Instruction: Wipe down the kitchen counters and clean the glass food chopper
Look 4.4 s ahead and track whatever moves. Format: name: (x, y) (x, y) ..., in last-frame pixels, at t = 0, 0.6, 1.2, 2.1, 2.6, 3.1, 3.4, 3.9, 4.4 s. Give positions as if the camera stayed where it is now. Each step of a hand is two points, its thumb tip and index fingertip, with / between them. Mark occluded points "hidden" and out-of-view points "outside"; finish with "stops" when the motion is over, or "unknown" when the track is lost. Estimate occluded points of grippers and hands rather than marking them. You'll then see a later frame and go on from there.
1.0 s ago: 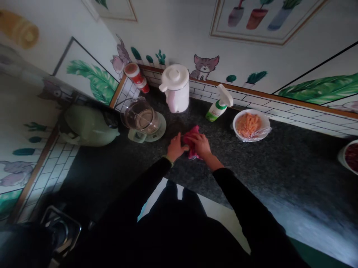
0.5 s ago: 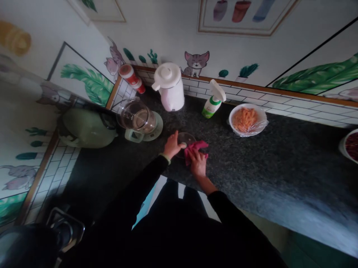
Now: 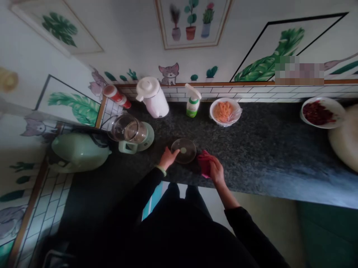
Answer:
pink cleaning cloth: (205, 163) (192, 140) (193, 142) (191, 138) (196, 140) (195, 156) (194, 153) (194, 146) (193, 150)
round glass lid with green knob: (183, 150) (182, 145) (182, 144) (183, 145) stops
left hand: (178, 150)/(167, 144) (184, 144)/(173, 138) (184, 144)/(174, 137) (184, 144)/(173, 136) (184, 144)/(173, 137) (179, 143)/(172, 144) (187, 144)/(186, 132) (185, 143)/(176, 136) (186, 143)/(176, 136)
right hand: (211, 160)/(204, 157) (187, 148)/(183, 141) (191, 143)/(186, 139) (189, 136)/(182, 134) (197, 147)/(191, 139) (198, 157)/(196, 150) (189, 161)/(188, 154) (188, 150)/(187, 143) (188, 148)/(186, 147)

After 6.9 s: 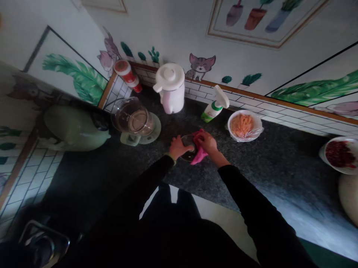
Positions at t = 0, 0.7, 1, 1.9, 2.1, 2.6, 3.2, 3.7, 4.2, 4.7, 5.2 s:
pink cleaning cloth: (199, 148) (197, 148) (198, 151) (199, 153) (194, 162) (197, 157) (188, 174) (202, 152) (198, 159) (204, 152) (198, 160)
left hand: (193, 149)/(180, 137) (193, 148)/(181, 141) (193, 148)/(181, 141) (192, 146)/(181, 140) (192, 145)/(181, 139) (188, 153)/(184, 134) (193, 149)/(185, 133) (184, 156)/(191, 135) (183, 154)/(188, 134) (185, 156)/(187, 134) (187, 156)/(180, 140)
right hand: (195, 137)/(193, 136) (191, 137)/(188, 136) (192, 136)/(190, 136) (201, 141)/(201, 139) (200, 157)/(201, 157) (202, 145)/(200, 143) (190, 169)/(189, 167) (194, 154)/(191, 146) (191, 168)/(186, 160) (195, 155)/(194, 145) (200, 165)/(198, 155)

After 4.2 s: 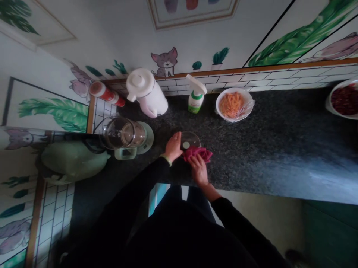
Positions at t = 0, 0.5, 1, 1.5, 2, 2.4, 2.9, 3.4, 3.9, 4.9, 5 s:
pink cleaning cloth: (198, 154) (201, 145) (198, 155) (204, 146) (202, 165) (189, 150) (189, 147) (191, 149) (190, 148) (208, 159) (208, 162)
left hand: (182, 153)/(181, 133) (185, 154)/(180, 133) (187, 154)/(175, 141) (181, 152)/(186, 134) (185, 153)/(185, 135) (186, 144)/(191, 139) (187, 145)/(191, 137) (188, 145)/(192, 139) (187, 144)/(192, 138) (190, 145)/(192, 136) (189, 145)/(191, 135)
right hand: (194, 164)/(187, 158) (194, 151)/(190, 141) (201, 160)/(196, 150) (196, 151)/(193, 141) (202, 168)/(195, 163) (190, 140)/(190, 138) (191, 140)/(193, 140) (193, 143)/(195, 143) (192, 143)/(194, 143) (215, 161)/(218, 156) (217, 166)/(220, 159)

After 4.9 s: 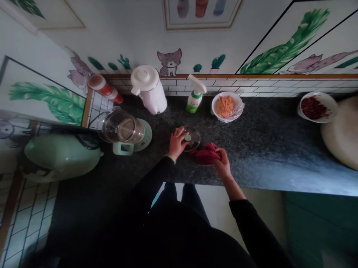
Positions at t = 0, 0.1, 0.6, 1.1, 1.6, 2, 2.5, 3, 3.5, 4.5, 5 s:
pink cleaning cloth: (205, 154) (206, 157) (205, 152) (198, 160) (193, 147) (189, 144) (189, 140) (190, 139) (191, 146) (198, 150) (187, 135)
left hand: (187, 143)/(190, 133) (187, 143)/(189, 133) (198, 156)/(199, 154) (195, 152)/(197, 154) (186, 145)/(184, 136) (186, 140)/(187, 138) (185, 140)/(187, 138) (185, 140)/(187, 138) (185, 140)/(187, 138) (185, 139)/(186, 132) (185, 139)/(184, 138)
right hand: (212, 156)/(215, 151) (214, 160)/(217, 154) (215, 149)/(205, 145) (198, 166)/(195, 162) (193, 146)/(193, 141) (188, 147)/(186, 142) (189, 146)/(187, 141) (190, 147)/(189, 140) (190, 148)/(188, 142) (200, 144)/(201, 139) (189, 132)/(184, 130)

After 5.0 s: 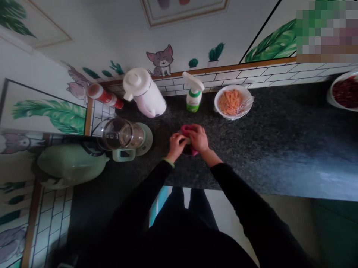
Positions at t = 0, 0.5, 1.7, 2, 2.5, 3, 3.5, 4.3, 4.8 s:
pink cleaning cloth: (189, 137) (195, 153) (195, 135) (192, 160) (204, 174) (206, 159) (199, 138) (201, 161) (211, 161)
right hand: (190, 134)/(186, 131) (199, 156)/(194, 152) (191, 129)/(186, 127) (189, 161)/(184, 157) (203, 169)/(198, 162) (210, 155)/(205, 147) (196, 142)/(191, 133) (198, 164)/(189, 159) (213, 159)/(205, 149)

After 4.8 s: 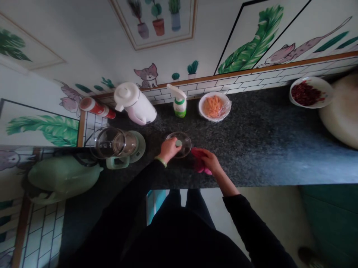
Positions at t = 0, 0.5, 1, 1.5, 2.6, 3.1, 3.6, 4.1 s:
pink cleaning cloth: (200, 161) (188, 143) (189, 155) (185, 134) (194, 147) (189, 153) (185, 161) (193, 160)
right hand: (202, 159)/(195, 150) (191, 141)/(183, 134) (186, 161)/(178, 154) (181, 134)/(174, 131) (193, 151)/(189, 141) (192, 152)/(186, 145) (168, 158)/(165, 153) (190, 165)/(183, 161)

